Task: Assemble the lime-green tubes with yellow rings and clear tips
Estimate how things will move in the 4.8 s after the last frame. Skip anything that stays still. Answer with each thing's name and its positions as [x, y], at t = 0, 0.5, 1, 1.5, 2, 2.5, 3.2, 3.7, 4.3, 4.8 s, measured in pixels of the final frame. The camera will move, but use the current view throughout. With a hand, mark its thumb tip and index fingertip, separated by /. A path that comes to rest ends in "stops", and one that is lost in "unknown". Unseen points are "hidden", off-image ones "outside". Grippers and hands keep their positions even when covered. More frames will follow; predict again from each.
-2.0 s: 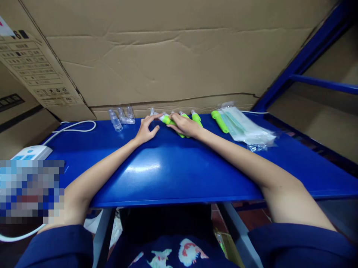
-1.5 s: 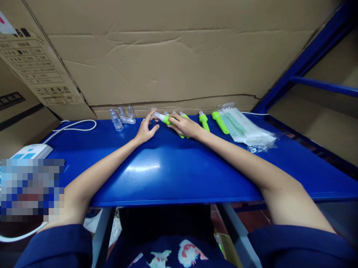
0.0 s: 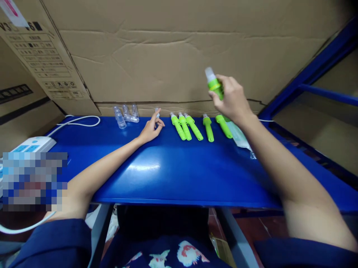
lime-green tube with clear tip: [216, 89] [217, 130] [202, 132] [200, 130] [204, 129] stops
lime-green tube: [224, 127] [224, 127] [224, 127] [224, 127] [218, 121] [216, 121] [216, 123] [215, 121] [188, 120] [181, 122]
lime-green tube with clear tip: [208, 128] [208, 128] [191, 127] stops
small translucent white tip: [158, 113] [158, 113] [158, 113] [158, 113] [158, 113] [158, 113] [155, 113] [157, 114] [171, 115] [171, 115]
left hand: [161, 125]/[161, 107] [162, 126]/[165, 113] [162, 127]/[167, 119] [165, 127]/[168, 125] [160, 125]/[163, 121] [155, 114]/[151, 103] [156, 115]/[154, 108] [157, 113]/[156, 106] [169, 109]/[166, 113] [168, 111]/[166, 115]
right hand: [210, 95]/[214, 78] [210, 124]/[215, 122] [197, 124]/[200, 120] [200, 117]/[200, 118] [216, 122]/[219, 118] [213, 124]/[217, 119] [213, 127]/[217, 119] [212, 125]/[216, 115] [193, 124]/[186, 112] [187, 126]/[178, 118]

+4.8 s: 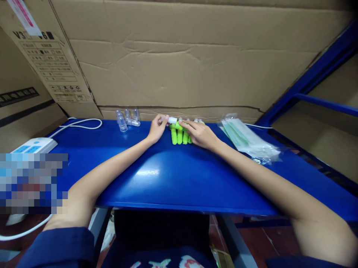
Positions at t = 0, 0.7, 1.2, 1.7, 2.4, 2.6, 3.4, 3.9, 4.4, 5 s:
lime-green tube: [182, 127] [181, 126] [182, 130] [180, 135] stops
small translucent white tip: [172, 120] [169, 122] [171, 121] [169, 127] stops
clear plastic cap: [133, 122] [133, 122] [133, 122] [133, 122] [133, 122] hidden hidden hidden hidden [152, 118]
left hand: [170, 116]/[167, 120] [176, 126]/[170, 122] [179, 128]/[174, 120] [171, 125]/[173, 126] [157, 119]/[161, 117] [144, 122]/[145, 116] [143, 124]/[144, 121] [152, 125]/[148, 126] [154, 123]/[148, 123] [157, 121]/[156, 117]
right hand: [188, 131]/[179, 123] [181, 130]/[175, 122] [184, 134]/[173, 120] [181, 137]/[167, 130] [181, 137]/[168, 130] [182, 136]/[169, 129] stops

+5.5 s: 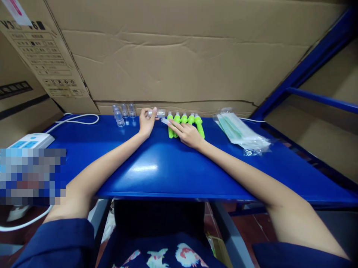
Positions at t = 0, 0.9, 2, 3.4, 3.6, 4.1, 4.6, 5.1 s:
lime-green tube: [176, 127] [176, 128] [175, 127] [170, 122] [170, 122] [171, 121] [172, 124] [175, 125]
small translucent white tip: [164, 121] [165, 124] [164, 127] [152, 123] [151, 122] [152, 124] [154, 126] [156, 129]
clear plastic cap: [157, 113] [160, 123] [162, 127] [151, 123] [149, 122] [148, 123] [150, 125] [155, 129]
left hand: [157, 107]/[152, 112] [163, 115]/[158, 118] [171, 132]/[166, 123] [162, 125]/[157, 121] [160, 122]/[156, 121] [158, 118]/[154, 123] [160, 120]/[156, 125] [166, 133]/[160, 125]
right hand: [179, 131]/[166, 124] [176, 131]/[171, 122] [173, 130]/[173, 123] [179, 125]/[180, 116] [182, 124]/[182, 118] [185, 123]/[182, 118] [186, 121]/[188, 129] [191, 116]/[192, 129]

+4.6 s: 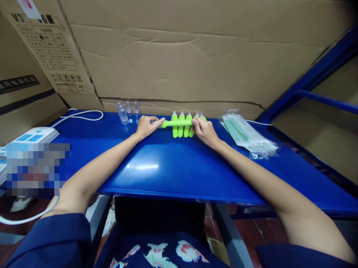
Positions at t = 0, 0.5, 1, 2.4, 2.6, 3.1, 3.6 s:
clear plastic cap: [155, 123] [159, 127] [160, 127] [160, 128] [160, 128] [159, 127] [157, 127]
left hand: [165, 119]/[160, 124] [170, 131]/[164, 124] [169, 131]/[164, 124] [168, 134]/[160, 125] [168, 134]/[160, 125] [168, 132]/[160, 124] [168, 130]/[159, 123]
right hand: [192, 120]/[193, 129] [197, 115]/[197, 129] [185, 132]/[186, 119] [186, 131]/[185, 128] [187, 131]/[185, 128] [185, 132]/[185, 123] [187, 129]/[186, 122]

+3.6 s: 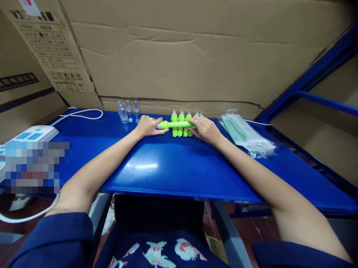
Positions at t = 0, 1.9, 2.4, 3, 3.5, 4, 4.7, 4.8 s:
lime-green tube: [177, 124] [179, 131] [179, 131] [178, 121] [178, 122] [178, 127] stops
small translucent white tip: hidden [162, 129] [161, 129] [157, 123] [159, 124] [161, 127] hidden hidden

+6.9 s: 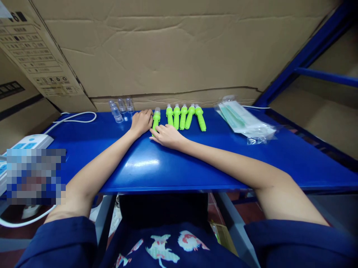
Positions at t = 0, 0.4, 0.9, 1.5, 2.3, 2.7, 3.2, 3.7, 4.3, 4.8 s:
lime-green tube: [156, 120] [154, 119] [153, 118] [148, 121] [148, 121] [148, 121] [148, 121] [148, 121] hidden hidden
lime-green tube with clear tip: [170, 117] [170, 117] [170, 117] [171, 115] [170, 120] [166, 120] [161, 114] [162, 115] stops
small translucent white tip: [157, 110] [151, 108] [150, 108] [150, 107] [150, 107] [150, 107] hidden hidden hidden hidden
clear plastic cap: hidden hidden hidden hidden hidden [134, 105] [140, 105] [147, 106] stops
left hand: [151, 116]/[152, 115] [143, 114]/[143, 107] [140, 114]/[137, 108] [136, 113]/[133, 105] [136, 113]/[138, 104] [137, 101]/[130, 98] [138, 99]/[135, 99] [154, 105]/[148, 100] [153, 104]/[145, 95] [155, 109]/[147, 95]
right hand: [150, 138]/[152, 133] [154, 133]/[154, 127] [155, 133]/[154, 125] [156, 132]/[161, 125] [161, 131]/[166, 122] [166, 124]/[167, 121] [169, 123]/[168, 113] [171, 124]/[169, 112] [171, 124]/[171, 118] [172, 120]/[170, 115]

